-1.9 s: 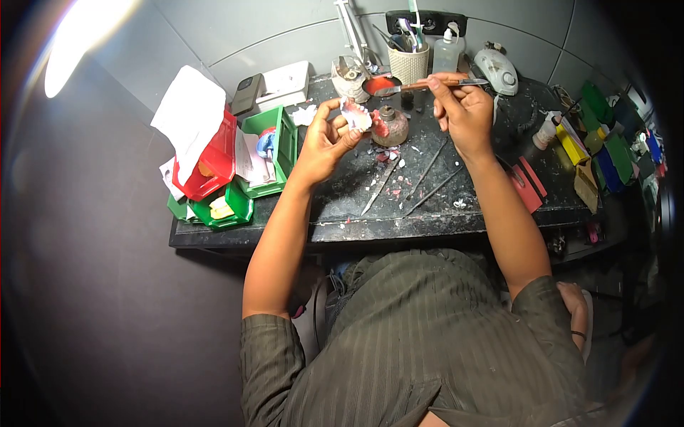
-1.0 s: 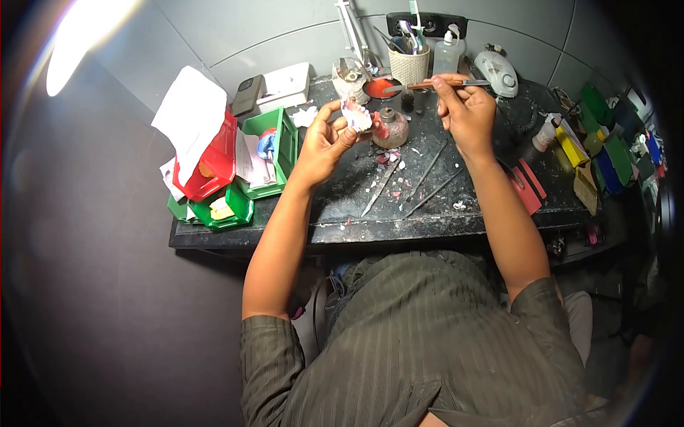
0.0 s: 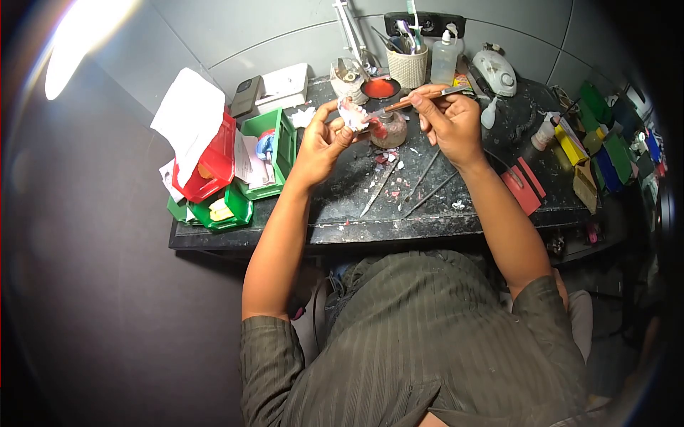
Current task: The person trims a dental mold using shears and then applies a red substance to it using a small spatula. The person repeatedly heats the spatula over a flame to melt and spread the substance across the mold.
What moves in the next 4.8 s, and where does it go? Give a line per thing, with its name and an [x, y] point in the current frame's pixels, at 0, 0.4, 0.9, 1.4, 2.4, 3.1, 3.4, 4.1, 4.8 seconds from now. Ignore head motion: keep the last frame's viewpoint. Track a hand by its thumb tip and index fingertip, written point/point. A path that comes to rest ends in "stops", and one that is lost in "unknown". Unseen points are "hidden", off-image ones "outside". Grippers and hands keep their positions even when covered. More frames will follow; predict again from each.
wooden-handled metal spatula: [418, 100] [422, 94] [423, 95] [416, 101] [416, 101] [414, 98] [434, 83] [408, 105] [420, 93]
left hand: [350, 126]/[348, 102] [345, 123]/[347, 102] [355, 128]/[344, 96] [352, 127]/[344, 98] [334, 116]/[357, 109] [335, 118]/[357, 111] [358, 134]/[345, 101] [363, 138]/[342, 100] [363, 139]/[342, 100]
right hand: [416, 98]/[412, 97] [424, 92]/[420, 88] [422, 92]/[419, 90] [418, 99]/[414, 95] [417, 99]/[413, 95] [413, 100]/[408, 98] [433, 81]/[430, 80] [407, 105]/[402, 100] [421, 91]/[417, 88]

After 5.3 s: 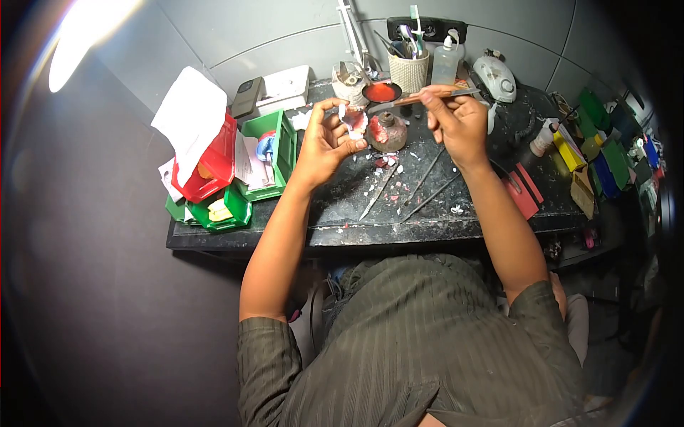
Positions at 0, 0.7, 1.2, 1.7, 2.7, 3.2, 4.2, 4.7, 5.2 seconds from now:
wooden-handled metal spatula: [423, 98] [412, 107] [408, 109] [412, 113] [413, 107] [435, 93] [422, 96] [419, 104] [418, 104]
left hand: [365, 144]/[346, 104] [366, 146]/[347, 105] [367, 147]/[353, 105] [366, 145]/[350, 104] [357, 133]/[350, 105] [360, 136]/[349, 103] [348, 125]/[351, 107] [346, 123]/[353, 108] [340, 117]/[363, 119]
right hand: [429, 94]/[425, 92] [411, 107]/[408, 106] [407, 109]/[404, 106] [412, 111]/[408, 109] [412, 108]/[407, 104] [432, 90]/[430, 88] [426, 93]/[421, 91] [420, 103]/[414, 99] [417, 104]/[411, 101]

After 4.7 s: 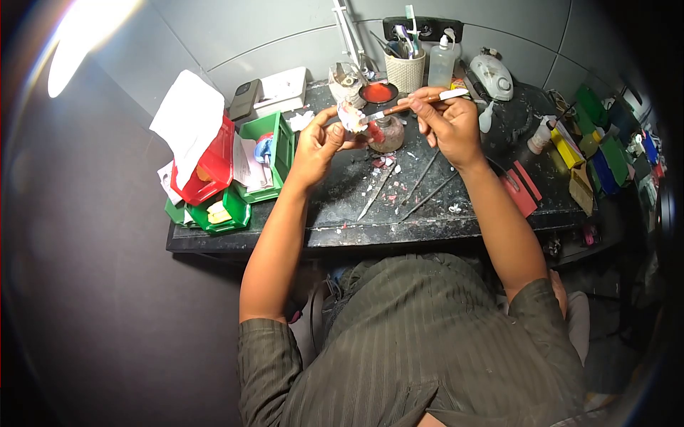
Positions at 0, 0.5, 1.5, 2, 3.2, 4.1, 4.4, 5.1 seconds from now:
pink and white dental mold: [352, 117] [356, 123] [351, 115] [339, 110] [335, 128] [332, 124] [334, 122] [352, 120]
wooden-handled metal spatula: [415, 104] [414, 103] [420, 97] [428, 95] [435, 87] [431, 90] [435, 87] [430, 94]
left hand: [342, 124]/[350, 109] [337, 118]/[360, 120] [350, 131]/[348, 100] [338, 123]/[335, 100] [314, 112]/[349, 122] [316, 115]/[338, 116] [339, 128]/[347, 114] [342, 133]/[343, 113]
right hand: [416, 102]/[410, 99] [413, 104]/[407, 100] [424, 94]/[419, 93] [428, 90]/[424, 90] [436, 83]/[435, 84] [436, 85]/[434, 87] [436, 83]/[434, 82] [429, 89]/[429, 91]

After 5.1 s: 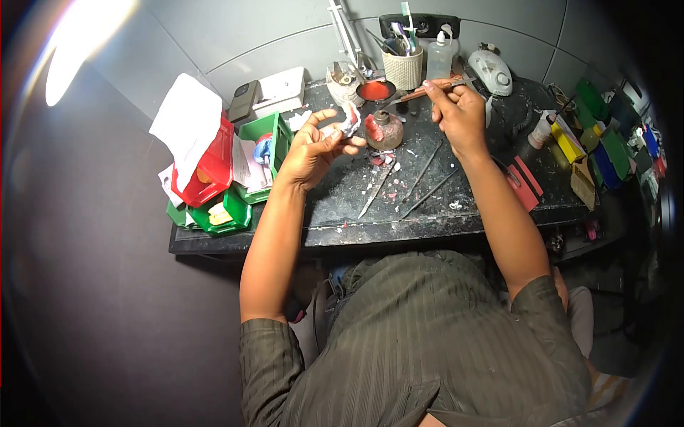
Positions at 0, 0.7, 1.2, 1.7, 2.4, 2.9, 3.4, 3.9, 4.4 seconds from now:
pink and white dental mold: [349, 118] [332, 140] [336, 143] [339, 139] [338, 144] [340, 117] [347, 126] stops
wooden-handled metal spatula: [427, 91] [408, 99] [395, 110] [402, 106] [424, 93] [426, 93] [413, 102] [410, 105] [428, 89]
left hand: [340, 132]/[341, 111] [316, 113]/[329, 137] [326, 118]/[331, 142] [326, 115]/[332, 132] [317, 117]/[331, 122] [330, 118]/[341, 120] [348, 131]/[346, 115] [348, 132]/[346, 115] [330, 116]/[339, 120]
right hand: [426, 86]/[426, 87] [420, 91]/[414, 91] [402, 102]/[394, 102] [401, 106]/[397, 103] [420, 89]/[421, 89] [421, 89]/[423, 88] [413, 100]/[407, 97] [404, 108]/[401, 104] [424, 90]/[422, 86]

